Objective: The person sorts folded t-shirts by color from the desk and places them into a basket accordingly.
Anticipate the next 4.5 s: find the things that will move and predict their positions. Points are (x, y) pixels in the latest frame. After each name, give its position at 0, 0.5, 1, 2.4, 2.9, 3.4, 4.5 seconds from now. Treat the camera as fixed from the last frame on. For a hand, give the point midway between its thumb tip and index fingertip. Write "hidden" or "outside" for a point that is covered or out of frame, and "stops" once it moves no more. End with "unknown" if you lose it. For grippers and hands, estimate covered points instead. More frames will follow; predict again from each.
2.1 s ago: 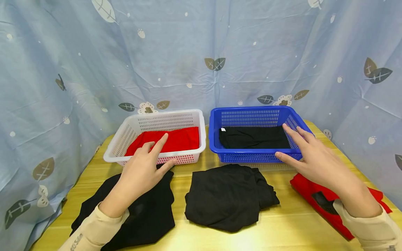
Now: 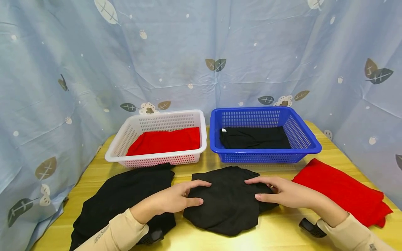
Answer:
folded plain black t-shirt: (227, 199) (226, 204) (226, 204) (234, 178) (241, 158) (250, 140) (258, 131)
left hand: (206, 194) (206, 197) (206, 197) (210, 167) (217, 147) (227, 129) (239, 125)
right hand: (250, 190) (247, 195) (246, 196) (260, 170) (269, 148) (275, 129) (276, 125)

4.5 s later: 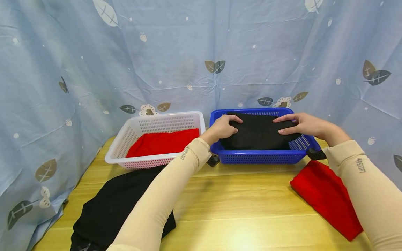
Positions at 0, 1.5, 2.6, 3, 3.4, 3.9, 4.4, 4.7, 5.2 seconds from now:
left hand: (238, 127) (236, 137) (221, 134) (203, 139) (174, 151) (140, 166) (110, 185) (93, 190) (87, 202)
right hand: (275, 126) (277, 141) (260, 133) (245, 137) (229, 146) (209, 164) (191, 180) (181, 186) (166, 192)

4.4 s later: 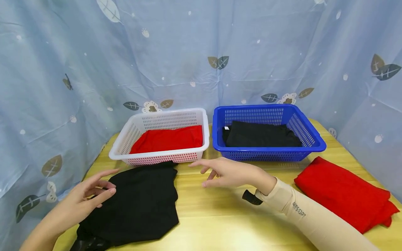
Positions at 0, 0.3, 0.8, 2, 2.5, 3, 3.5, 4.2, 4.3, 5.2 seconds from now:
folded black t-shirt with print: (131, 205) (131, 205) (131, 205) (135, 206) (149, 207) (172, 205) (192, 203) (209, 203) (209, 203) (213, 199)
left hand: (114, 181) (98, 186) (92, 197) (105, 200) (119, 200) (141, 200) (162, 197) (183, 197) stops
right hand: (193, 177) (184, 183) (169, 189) (162, 194) (175, 195) (197, 195) (217, 193) (225, 194) (225, 194) (233, 191)

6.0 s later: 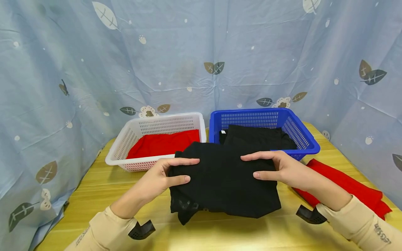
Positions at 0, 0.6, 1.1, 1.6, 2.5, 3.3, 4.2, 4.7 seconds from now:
folded black t-shirt with print: (224, 179) (234, 160) (244, 143) (253, 134) (257, 128) (258, 133) stops
left hand: (193, 170) (204, 149) (215, 131) (227, 121) (233, 117) (233, 128) (230, 133) (231, 134)
right hand: (247, 167) (257, 147) (265, 129) (271, 120) (272, 117) (272, 128) (276, 128) (274, 132)

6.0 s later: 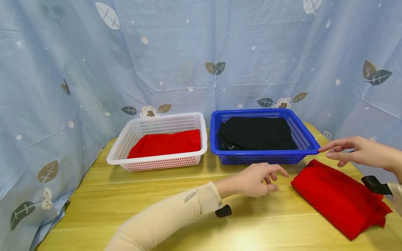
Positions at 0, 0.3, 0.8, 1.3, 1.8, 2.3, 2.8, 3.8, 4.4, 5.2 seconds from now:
folded red t-shirt: (340, 197) (340, 197) (336, 199) (315, 203) (297, 207) (289, 207) (279, 206) (240, 199) (225, 201) (222, 201)
left hand: (282, 183) (283, 191) (283, 195) (279, 195) (273, 198) (261, 200) (251, 202) (217, 198) (207, 198) (208, 198)
right hand: (323, 155) (333, 172) (327, 182) (304, 185) (286, 188) (286, 185) (308, 200) (260, 194) (241, 199) (236, 201)

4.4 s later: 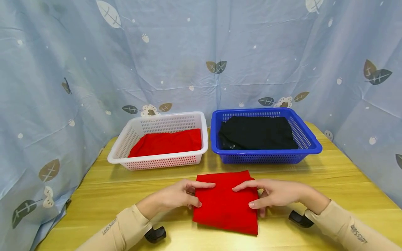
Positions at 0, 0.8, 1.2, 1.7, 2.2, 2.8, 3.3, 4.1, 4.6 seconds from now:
folded red t-shirt: (226, 201) (223, 200) (221, 199) (216, 194) (208, 181) (189, 158) (175, 140) (170, 136) (169, 140)
left hand: (207, 197) (209, 198) (208, 195) (204, 195) (195, 183) (176, 155) (163, 137) (158, 129) (158, 137)
right hand: (242, 198) (237, 200) (234, 199) (232, 195) (224, 183) (203, 156) (188, 139) (179, 132) (178, 139)

